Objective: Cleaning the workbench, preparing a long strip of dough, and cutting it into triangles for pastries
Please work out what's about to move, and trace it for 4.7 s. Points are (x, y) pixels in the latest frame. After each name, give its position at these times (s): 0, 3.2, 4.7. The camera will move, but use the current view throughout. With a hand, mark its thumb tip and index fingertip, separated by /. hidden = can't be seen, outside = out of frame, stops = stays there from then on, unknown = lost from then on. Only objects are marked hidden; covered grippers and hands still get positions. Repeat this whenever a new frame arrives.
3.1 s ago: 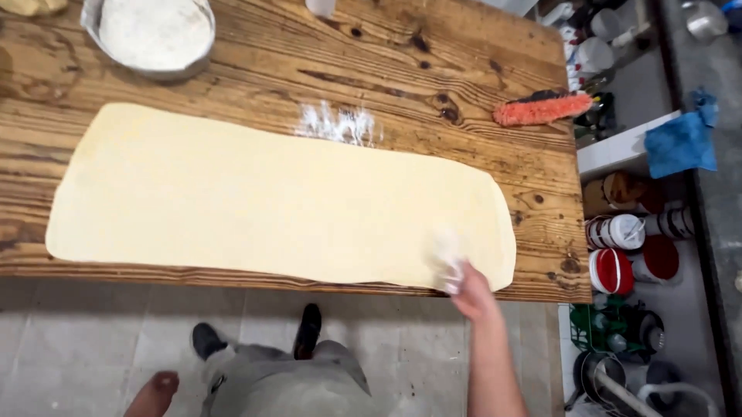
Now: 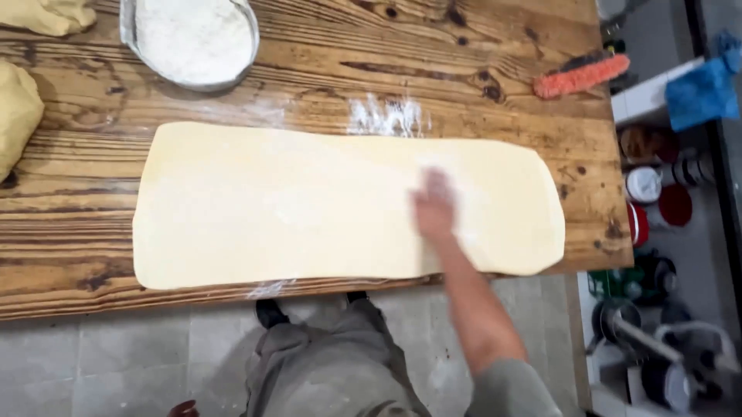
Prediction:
left hand: (199, 392)/(199, 384) (290, 255)/(260, 228) (501, 164)/(483, 135)
right hand: (415, 192)/(428, 170) (468, 253)/(479, 235) (575, 233)/(596, 225)

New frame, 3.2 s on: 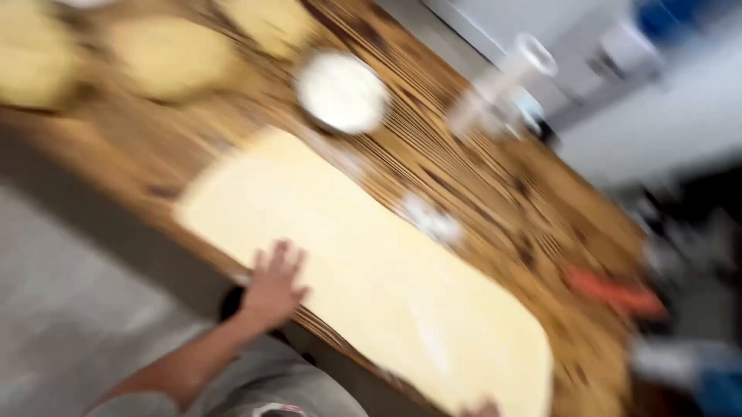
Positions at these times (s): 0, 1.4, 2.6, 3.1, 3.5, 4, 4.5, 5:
long rolled sheet of dough: (369, 284) (369, 284) (369, 284) (369, 284) (385, 286) (399, 273) (384, 278) (355, 263)
left hand: (308, 288)/(303, 252) (522, 335)/(517, 300) (325, 332)/(332, 300) (188, 273)/(210, 246) (227, 244)/(240, 212) (292, 154)/(280, 142) (301, 176)/(307, 155) (394, 282)/(406, 264)
right hand: (451, 404)/(469, 393) outside outside (258, 327)/(267, 295) (272, 277)/(293, 264) (342, 198)/(358, 197) (376, 240)/(393, 227) (460, 389)/(480, 386)

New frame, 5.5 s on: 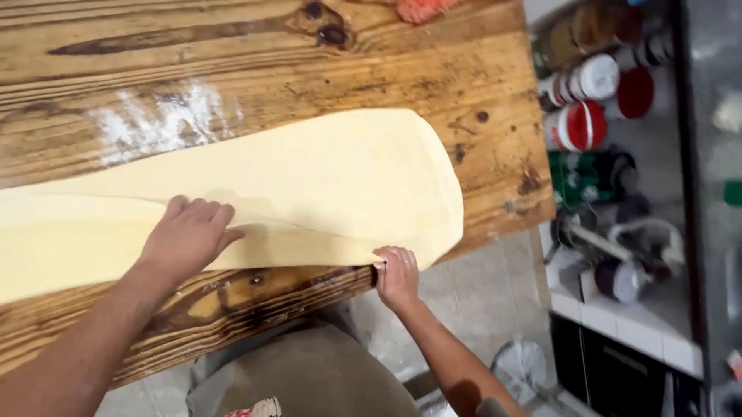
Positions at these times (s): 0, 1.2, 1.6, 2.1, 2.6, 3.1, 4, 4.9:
long rolled sheet of dough: (197, 208) (196, 218) (201, 212) (191, 214) (181, 212) (195, 197) (178, 198) (147, 216)
left hand: (240, 236)/(223, 219) (307, 165)/(294, 126) (338, 152)/(330, 137) (288, 147)/(281, 129) (211, 144)/(190, 149) (51, 236)/outside outside outside
right hand: (375, 266)/(377, 257) (405, 152)/(407, 136) (415, 145)/(419, 146) (406, 120)/(415, 122) (369, 143)/(372, 127) (274, 238)/(278, 197) (199, 180)/(196, 139) (33, 284)/(32, 236)

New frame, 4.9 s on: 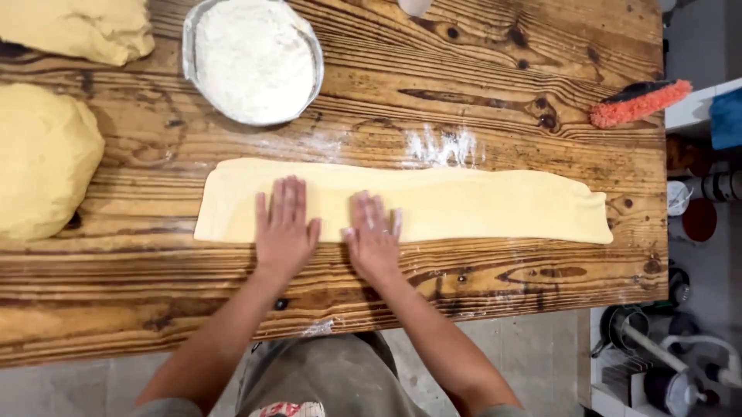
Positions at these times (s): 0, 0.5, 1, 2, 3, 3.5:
long rolled sheet of dough: (406, 205) (406, 205) (406, 205) (420, 208) (408, 239) (392, 237)
left hand: (322, 218)/(310, 181) (306, 196)/(281, 159) unknown
right hand: (346, 229)/(352, 196) (498, 210)/(516, 192) (579, 196)/(584, 182) (545, 201)/(551, 184) (556, 322)/(551, 297) (601, 270)/(602, 274)

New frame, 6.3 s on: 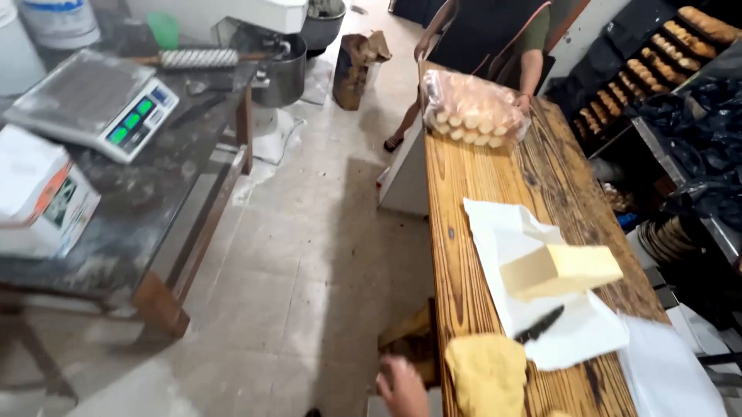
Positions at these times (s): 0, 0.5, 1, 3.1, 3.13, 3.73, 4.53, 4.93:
right hand: (382, 371)/(385, 358) (425, 275)/(447, 265) (326, 369)/(349, 369) outside outside unknown

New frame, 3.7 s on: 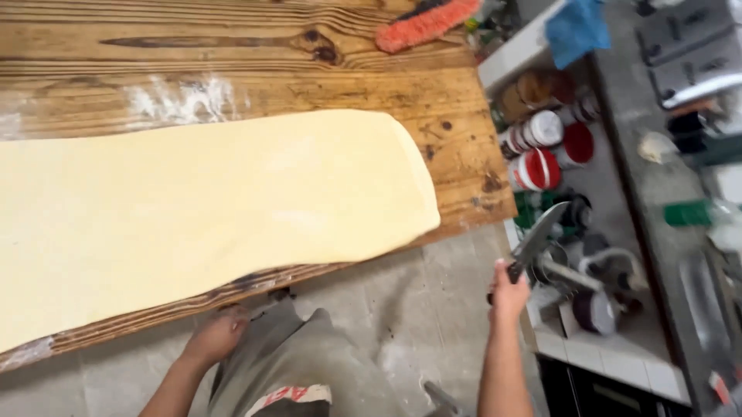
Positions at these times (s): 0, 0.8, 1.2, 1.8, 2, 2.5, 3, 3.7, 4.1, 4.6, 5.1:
black kitchen knife: (531, 246) (363, 187) (261, 151) outside outside outside (151, 214) (317, 185) (415, 168) (465, 146) (447, 147)
left hand: (243, 319)/(247, 324) (360, 339)/(361, 341) (309, 349)/(307, 347) outside outside outside outside (263, 191)/(221, 188) (267, 189)/(226, 185) (297, 220)/(275, 215) outside/(206, 416)

